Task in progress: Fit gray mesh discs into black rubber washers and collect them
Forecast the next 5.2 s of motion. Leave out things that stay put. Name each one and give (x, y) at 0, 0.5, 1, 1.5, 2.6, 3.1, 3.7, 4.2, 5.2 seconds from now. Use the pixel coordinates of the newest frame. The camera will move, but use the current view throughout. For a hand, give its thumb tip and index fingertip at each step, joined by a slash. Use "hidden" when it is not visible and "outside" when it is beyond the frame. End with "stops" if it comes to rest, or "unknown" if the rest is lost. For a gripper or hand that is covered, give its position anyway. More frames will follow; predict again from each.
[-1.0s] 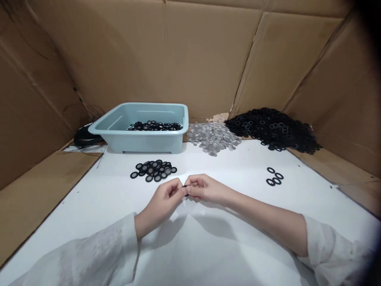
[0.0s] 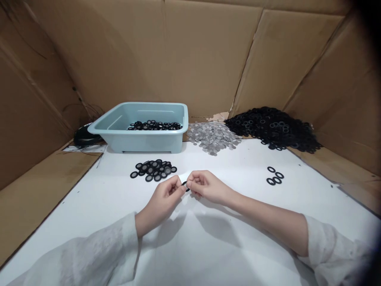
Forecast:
black rubber washer with gray mesh: (186, 186) (185, 187) (186, 186) (183, 182) (182, 185) (185, 192) (185, 190) (183, 189) (135, 163)
left hand: (186, 185)/(176, 195) (183, 181)/(179, 193) (184, 186)/(177, 196) (183, 182)/(177, 193) (183, 187)/(182, 192) (184, 191)/(182, 196) (183, 192)/(180, 197) (183, 190)/(182, 195) (137, 160)/(138, 158)
right hand: (185, 185)/(189, 188) (183, 189)/(188, 189) (184, 184)/(189, 188) (184, 188)/(183, 180) (184, 187)/(178, 184) (186, 187)/(179, 191) (187, 188)/(178, 192) (187, 187)/(178, 188) (262, 173)/(259, 172)

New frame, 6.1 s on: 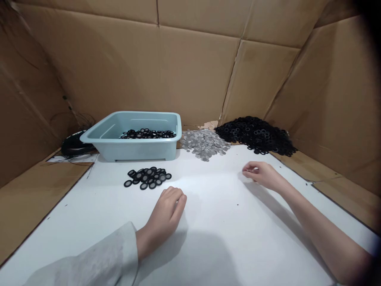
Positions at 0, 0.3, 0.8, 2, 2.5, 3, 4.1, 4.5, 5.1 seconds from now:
black rubber washer: (246, 170) (188, 194) (182, 193) (179, 187) (182, 186) (184, 190) (187, 194) (187, 191) (188, 195)
gray mesh disc: hidden hidden hidden (215, 146) (189, 188) (186, 191) (186, 198) (187, 194) (187, 198)
left hand: (185, 195)/(182, 209) (187, 192)/(188, 195) (181, 188)/(186, 191) (180, 188)/(183, 184) (183, 192)/(184, 183) (185, 195)/(188, 186) (187, 193)/(185, 200) (186, 190)/(185, 198) (187, 191)/(183, 202)
right hand: (242, 174)/(243, 175) (187, 193)/(190, 190) (212, 153)/(210, 149) (214, 146)/(215, 145) (188, 187)/(192, 186) (185, 192)/(190, 187) (185, 200)/(188, 201) (186, 194)/(190, 195) (184, 197)/(188, 201)

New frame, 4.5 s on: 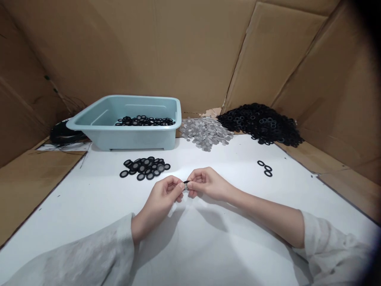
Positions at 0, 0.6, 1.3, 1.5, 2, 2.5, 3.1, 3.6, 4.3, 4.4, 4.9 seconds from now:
black rubber washer: (186, 186) (185, 190) (185, 190) (186, 190) (187, 189) (186, 188) (185, 184) (184, 180) (184, 187) (185, 189) (173, 176)
gray mesh disc: (185, 187) (185, 191) (185, 190) (186, 190) (187, 189) (186, 188) (185, 186) (184, 180) (183, 188) (181, 186) (173, 178)
left hand: (185, 183)/(183, 191) (186, 183)/(181, 195) (184, 182)/(179, 196) (186, 183)/(180, 196) (184, 185)/(181, 195) (188, 187)/(179, 195) (185, 185)/(179, 193) (185, 182)/(177, 191) (185, 187)/(183, 192) (185, 187)/(183, 192) (171, 177)/(172, 179)
right hand: (184, 187)/(189, 188) (182, 189)/(187, 193) (184, 191)/(187, 193) (184, 189)/(188, 193) (187, 190)/(190, 191) (184, 188)/(190, 191) (182, 184)/(188, 188) (185, 183)/(183, 175) (186, 183)/(178, 185) (187, 184)/(178, 186) (201, 176)/(192, 175)

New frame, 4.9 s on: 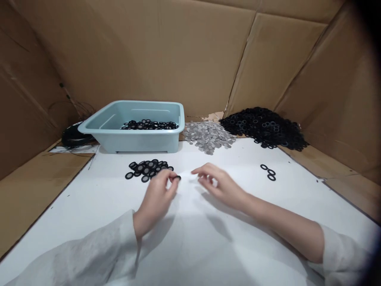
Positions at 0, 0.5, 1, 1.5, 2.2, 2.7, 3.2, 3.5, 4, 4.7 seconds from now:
black rubber washer: (264, 167) (265, 166) (244, 165) (195, 185) (197, 188) (186, 179) (187, 178) (189, 178) (189, 180) (188, 182)
gray mesh disc: hidden hidden hidden hidden hidden (209, 151) (187, 183) (187, 179) (188, 181) (186, 183)
left hand: (175, 179)/(175, 181) (155, 158)/(155, 159) (197, 192)/(199, 197) (192, 182)/(192, 190) (195, 187)/(198, 189) (185, 178)/(187, 176) (184, 178)/(188, 173) (185, 178)/(187, 174) (185, 180)/(183, 186) (184, 178)/(183, 189)
right hand: (204, 178)/(195, 177) (265, 167)/(260, 165) (240, 166)/(239, 165) (200, 167)/(199, 167) (219, 146)/(215, 143) (211, 149)/(210, 148) (186, 184)/(190, 180) (185, 182)/(189, 181) (188, 180)/(191, 181) (185, 186)/(188, 185)

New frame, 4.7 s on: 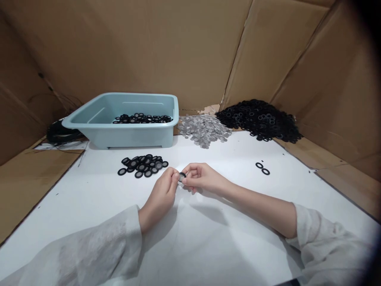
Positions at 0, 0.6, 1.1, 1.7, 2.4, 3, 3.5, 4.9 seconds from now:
left hand: (178, 173)/(178, 184) (182, 174)/(178, 182) (183, 173)/(179, 183) (182, 172)/(178, 182) (182, 173)/(179, 182) (182, 173)/(179, 185) (185, 177)/(180, 184) (187, 178)/(182, 188)
right hand: (180, 180)/(183, 179) (186, 177)/(187, 181) (182, 179)/(187, 182) (185, 177)/(188, 180) (185, 173)/(188, 177) (183, 181)/(187, 185) (186, 177)/(189, 180) (185, 181)/(188, 185)

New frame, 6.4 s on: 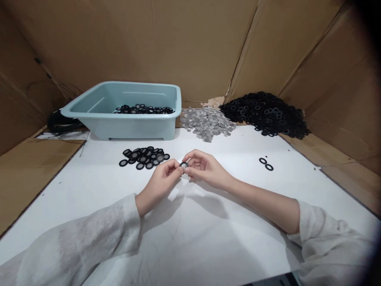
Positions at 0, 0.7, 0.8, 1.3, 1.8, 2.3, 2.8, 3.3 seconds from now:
left hand: (184, 168)/(179, 175) (185, 166)/(184, 170) (184, 166)/(183, 171) (183, 168)/(183, 173) (184, 172)/(183, 176) (183, 174)/(182, 178) (183, 176)/(184, 180) (152, 150)/(155, 148)
right hand: (185, 169)/(183, 162) (185, 170)/(179, 161) (185, 169)/(181, 163) (186, 169)/(178, 167) (187, 170)/(178, 171) (187, 171)/(176, 173) (188, 172)/(177, 176) (264, 162)/(268, 159)

